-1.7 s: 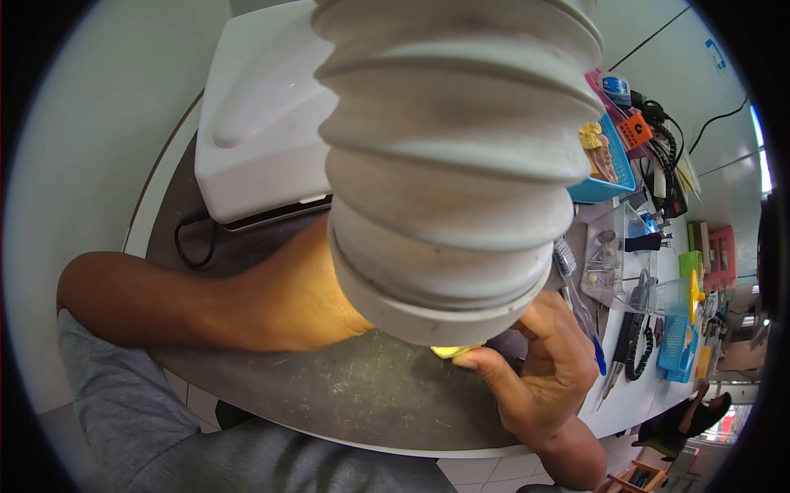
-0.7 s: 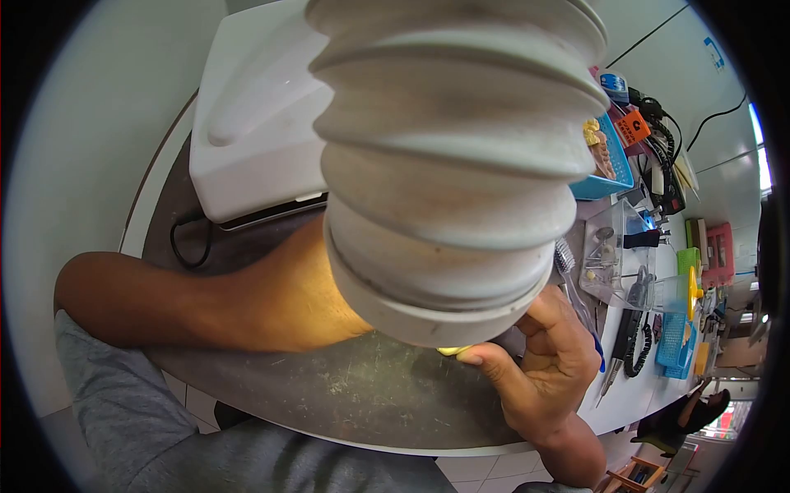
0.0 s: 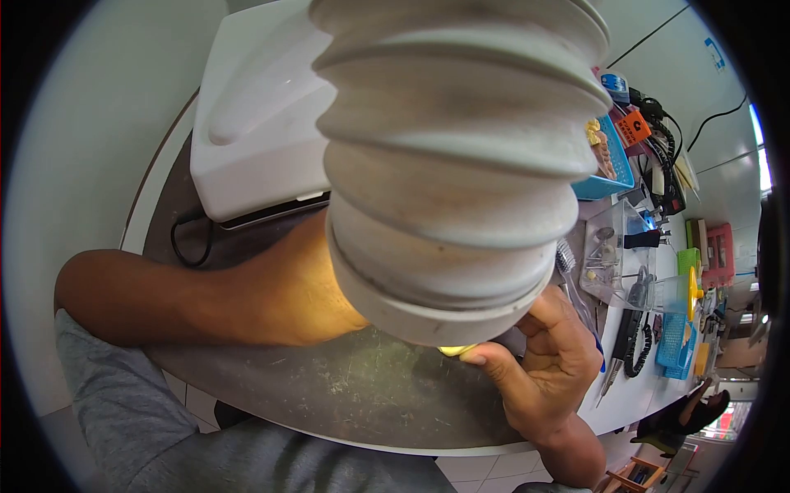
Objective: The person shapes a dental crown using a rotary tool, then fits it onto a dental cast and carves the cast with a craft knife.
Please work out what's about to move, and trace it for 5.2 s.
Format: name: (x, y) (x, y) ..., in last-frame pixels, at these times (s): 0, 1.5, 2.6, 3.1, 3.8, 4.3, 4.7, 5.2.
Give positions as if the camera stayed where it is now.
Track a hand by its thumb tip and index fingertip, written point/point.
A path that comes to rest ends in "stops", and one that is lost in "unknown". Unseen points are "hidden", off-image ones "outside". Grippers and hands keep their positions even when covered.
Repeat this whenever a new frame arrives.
left hand: (422, 310)/(449, 228) (435, 357)/(466, 268) (431, 305)/(430, 190) (430, 300)/(432, 195) (431, 311)/(439, 196) (429, 300)/(431, 188) (430, 292)/(438, 203) (432, 286)/(443, 205)
right hand: (456, 352)/(504, 265) (463, 353)/(486, 266) (460, 354)/(502, 261) (462, 352)/(497, 259) (476, 344)/(505, 262) (474, 347)/(510, 254) (472, 359)/(496, 269) (467, 368)/(480, 283)

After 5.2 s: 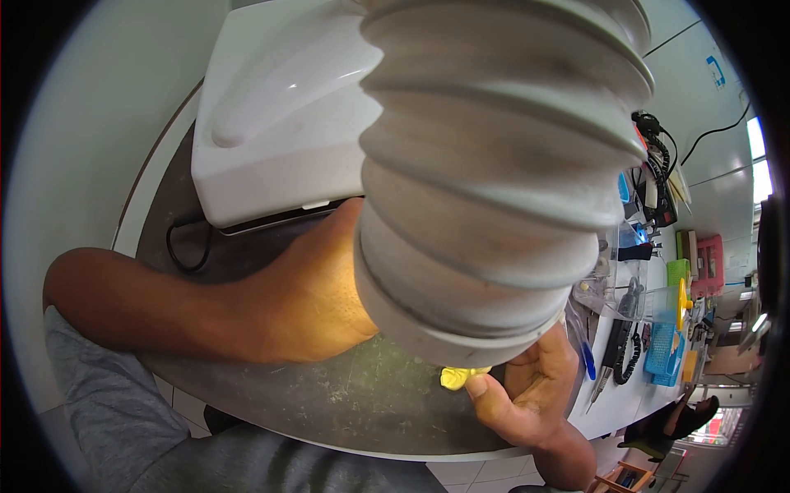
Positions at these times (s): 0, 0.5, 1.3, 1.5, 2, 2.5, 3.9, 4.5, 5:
right hand: (466, 378)/(481, 295) (465, 378)/(480, 296) (470, 375)/(494, 293) (493, 357)/(536, 269) (481, 364)/(518, 271) (470, 363)/(511, 275) (467, 359)/(503, 277) stops

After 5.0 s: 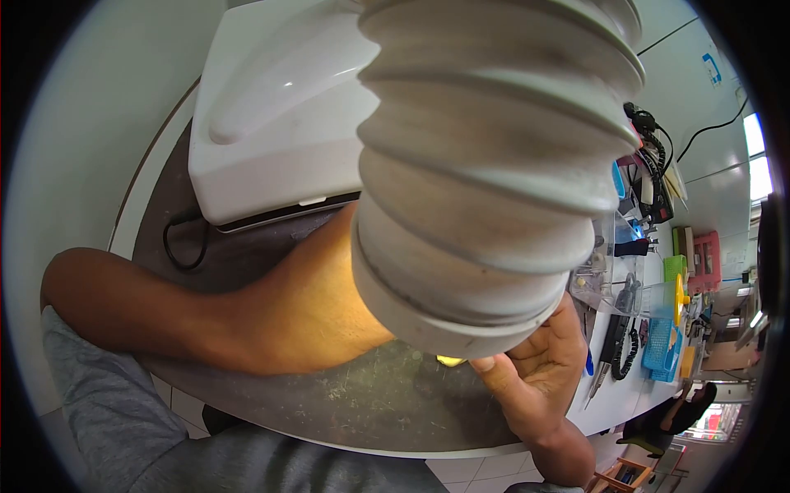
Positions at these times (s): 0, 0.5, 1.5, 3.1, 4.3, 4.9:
yellow dental cast: (452, 360) (450, 362) (451, 360) (504, 342) hidden (485, 346)
right hand: (464, 356)/(499, 274) (464, 355)/(500, 273) (462, 358)/(499, 277) (524, 324)/(523, 261) (480, 344)/(504, 289) (481, 349)/(497, 300)

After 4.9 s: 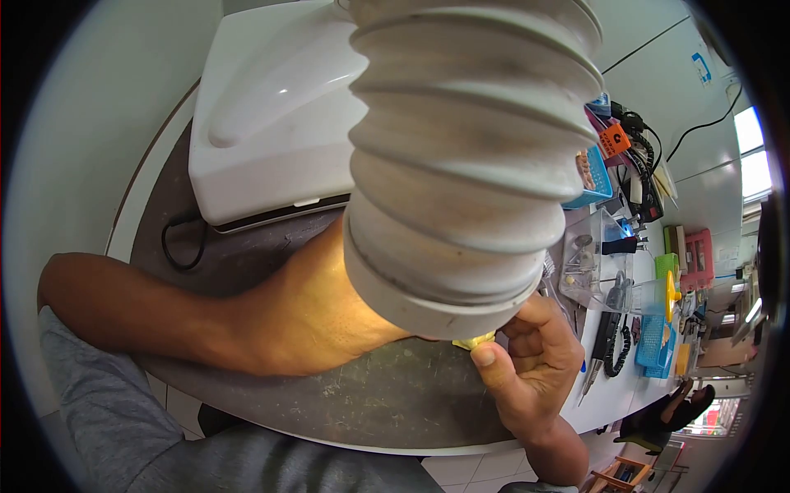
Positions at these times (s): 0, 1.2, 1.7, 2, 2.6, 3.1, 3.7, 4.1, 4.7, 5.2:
yellow dental cast: (474, 340) (464, 339) (475, 331) (476, 334) (434, 319) (437, 318) (519, 352) (519, 352) (519, 352) hidden
black and silver rotary handpiece: (605, 335) (605, 335) (605, 335) (605, 335) (605, 335) (605, 335) (605, 335) (614, 331) (575, 452) (501, 445)
right hand: (471, 343)/(485, 295) (479, 337)/(480, 323) (470, 355)/(486, 299) (469, 359)/(485, 300) (460, 345)/(481, 307) (482, 360)/(504, 333) (599, 357)/(619, 353) (608, 336)/(603, 362) (518, 413)/(569, 347) (434, 384)/(481, 360)

